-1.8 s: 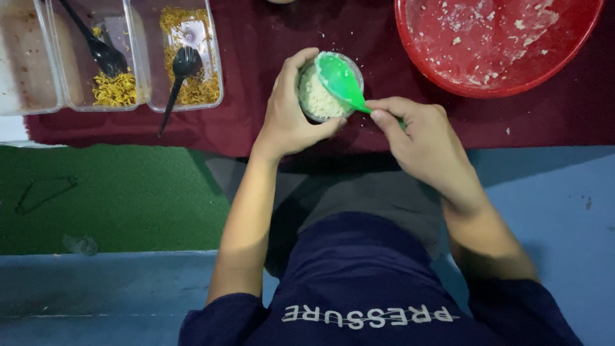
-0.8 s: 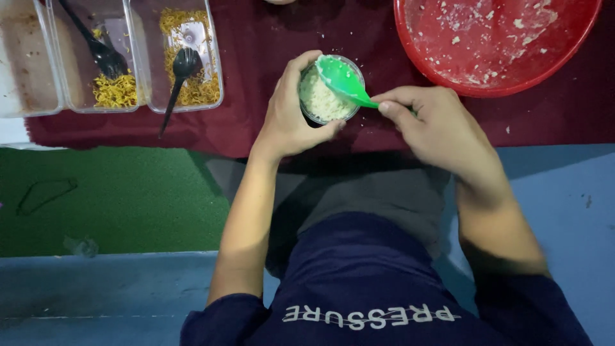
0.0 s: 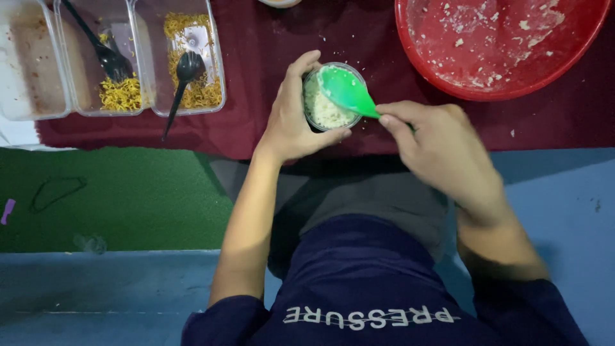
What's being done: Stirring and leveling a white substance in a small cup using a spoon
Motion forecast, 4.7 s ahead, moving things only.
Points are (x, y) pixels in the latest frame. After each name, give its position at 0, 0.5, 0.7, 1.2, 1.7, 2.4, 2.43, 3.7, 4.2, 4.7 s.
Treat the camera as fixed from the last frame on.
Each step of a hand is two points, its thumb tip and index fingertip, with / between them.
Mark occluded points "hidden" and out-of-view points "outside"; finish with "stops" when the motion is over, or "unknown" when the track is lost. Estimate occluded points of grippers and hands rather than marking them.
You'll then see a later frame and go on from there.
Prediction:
green plastic spoon: (357, 97) (355, 116) (355, 116) (351, 96) (349, 101) (347, 105) (347, 104) (345, 106) (341, 116) (344, 102)
right hand: (385, 120)/(375, 109) (382, 139)/(373, 121) (385, 135)/(372, 119) (383, 120)/(373, 109) (378, 125)/(369, 109) (374, 128)/(364, 115) (374, 129)/(364, 115) (378, 122)/(369, 118) (369, 131)/(360, 117) (374, 122)/(362, 108)

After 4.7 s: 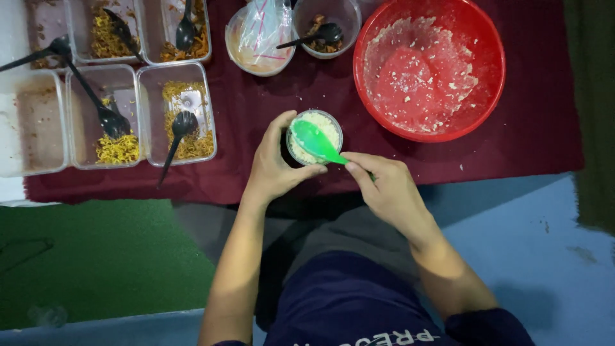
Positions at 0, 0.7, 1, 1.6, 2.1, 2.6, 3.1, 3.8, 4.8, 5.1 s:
green plastic spoon: (323, 148) (326, 142) (329, 136) (321, 143) (321, 141) (329, 146) (333, 147) (335, 152) (328, 132) (330, 126)
right hand: (349, 163)/(338, 153) (350, 161)/(339, 153) (355, 158)/(345, 148) (349, 166)/(338, 161) (347, 163)/(336, 159) (352, 166)/(342, 161) (362, 165)/(351, 159) (365, 167)/(351, 163) (359, 133)/(359, 124) (360, 130)/(358, 120)

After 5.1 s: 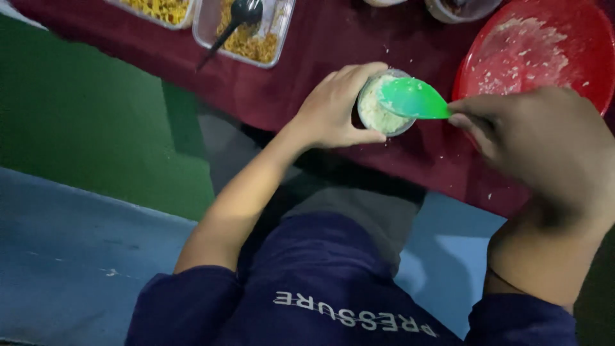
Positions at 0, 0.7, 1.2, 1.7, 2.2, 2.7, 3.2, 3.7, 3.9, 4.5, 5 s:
green plastic spoon: (419, 101) (395, 213) (384, 295) (472, 120) (434, 115) (440, 102) (429, 110) (446, 98) (439, 100) (450, 103) (433, 110)
small clear cup of white mixture: (387, 103) (376, 185) (362, 248) (427, 131) (427, 94) (425, 94) (430, 95) (426, 95) (424, 93) (419, 98) (426, 98)
left hand: (384, 143)/(384, 69) (368, 220)/(367, 150) (354, 270)/(352, 220) (419, 169)/(426, 88) (417, 132)/(431, 57) (413, 134)/(425, 58) (420, 134)/(430, 57) (420, 137)/(424, 55) (415, 134)/(424, 55) (407, 129)/(420, 59) (416, 141)/(423, 61)
right hand: (454, 122)/(451, 109) (435, 240)/(414, 209) (423, 306)/(408, 292) (486, 167)/(478, 149) (451, 141)/(441, 130) (452, 141)/(441, 128) (447, 142)/(440, 128) (456, 131)/(446, 119) (453, 134)/(444, 122) (474, 133)/(460, 123) (452, 142)/(440, 132)

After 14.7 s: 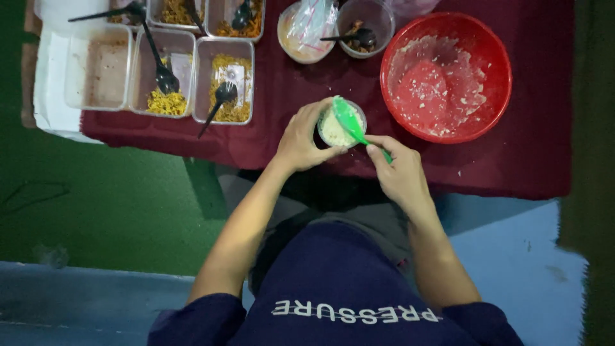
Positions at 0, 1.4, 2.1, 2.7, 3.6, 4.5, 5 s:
green plastic spoon: (354, 127) (354, 123) (355, 123) (352, 141) (350, 132) (348, 136) (349, 137)
right hand: (371, 147)/(363, 138) (378, 130)/(374, 130) (380, 135)/(372, 133) (372, 162)/(365, 153) (368, 157)/(360, 147) stops

